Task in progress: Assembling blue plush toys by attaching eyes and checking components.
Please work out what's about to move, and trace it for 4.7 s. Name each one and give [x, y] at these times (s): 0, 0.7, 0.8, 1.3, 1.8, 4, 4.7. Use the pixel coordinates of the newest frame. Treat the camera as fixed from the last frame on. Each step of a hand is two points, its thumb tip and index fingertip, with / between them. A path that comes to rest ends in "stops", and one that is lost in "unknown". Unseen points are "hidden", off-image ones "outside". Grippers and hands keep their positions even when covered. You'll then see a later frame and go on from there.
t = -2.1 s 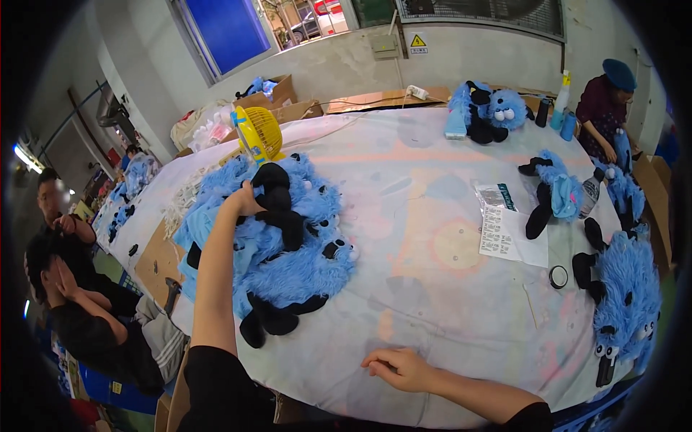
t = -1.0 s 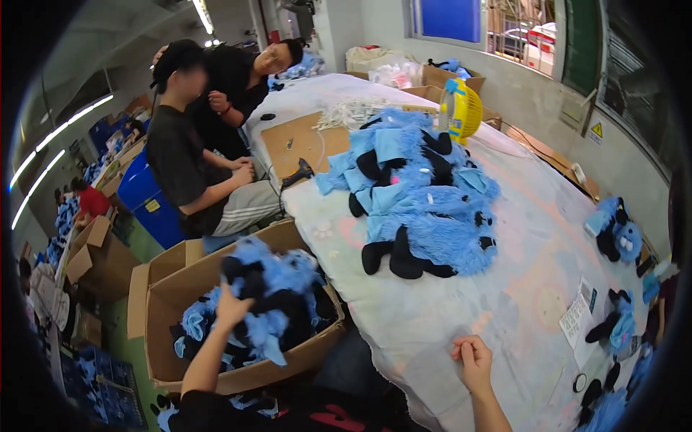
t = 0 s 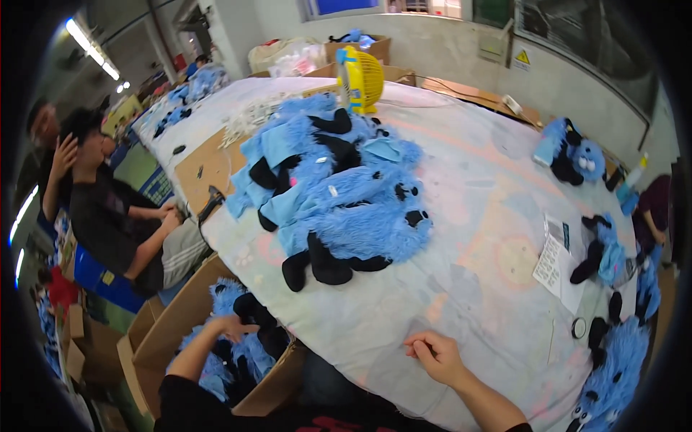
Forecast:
bunch of blue plush toys: [359, 227] [354, 215] [349, 213] [339, 173] [335, 187] [170, 379] [170, 379]
left hand: [252, 328]/[235, 337] [352, 228]/[345, 172] [343, 223]/[334, 182] [330, 173]/[331, 136] [329, 194]/[324, 164] [306, 163]/[274, 127] [276, 176]/[270, 157]

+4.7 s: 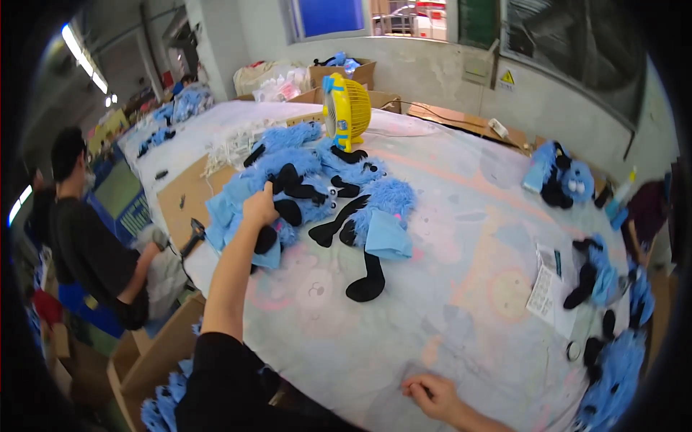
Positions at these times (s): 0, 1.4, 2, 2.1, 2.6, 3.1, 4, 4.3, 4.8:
bunch of blue plush toys: [265, 205] [223, 378] hidden hidden hidden hidden [218, 393] stops
blue plush toy with black limbs: hidden [242, 221] [245, 206] [246, 207] [318, 181] [316, 202] [353, 226] [357, 229] [358, 233]
blue plush toy with black limbs: [351, 167] [351, 167] [351, 167] [351, 167] [351, 167] [351, 167] [418, 222] [426, 229] [431, 234]
blue plush toy with black limbs: [381, 218] [381, 218] [381, 218] [381, 218] [381, 218] [381, 218] [359, 253] [357, 260] [361, 262]
left hand: [270, 212]/[264, 191] [227, 401]/[212, 382] [251, 199]/[237, 186] [254, 203]/[239, 189] [324, 194]/[328, 177] [351, 194]/[349, 180] [418, 247]/[405, 236] [420, 259]/[409, 246] [422, 264]/[410, 249]
right hand: [411, 387]/[405, 385] [413, 385]/[405, 384] [415, 385]/[408, 385] [414, 384]/[407, 384] [415, 385]/[409, 387] [414, 386]/[407, 388] [426, 370]/[419, 372] [428, 365]/[420, 367] unknown

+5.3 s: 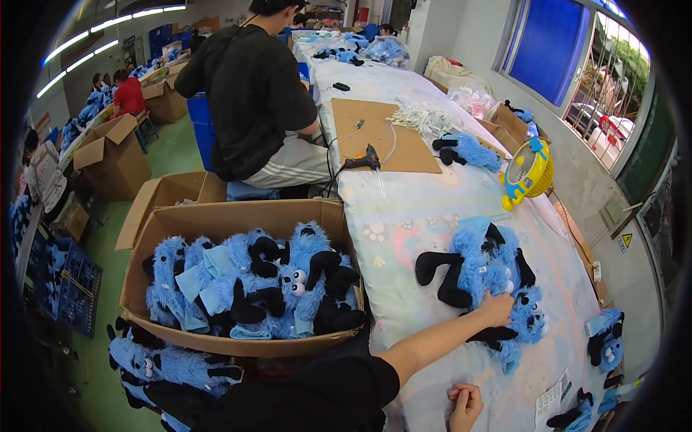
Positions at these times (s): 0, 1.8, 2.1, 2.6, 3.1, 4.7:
blue plush toy with black limbs: [487, 262] [263, 283] [263, 283] hidden hidden hidden
blue plush toy with black limbs: [523, 307] [304, 287] hidden hidden hidden hidden
blue plush toy with black limbs: [471, 284] [264, 308] hidden hidden hidden hidden
left hand: [507, 324]/[507, 304] [250, 257]/[254, 238] [472, 340]/[482, 310] [216, 264]/[198, 270] [252, 314]/[230, 309] outside

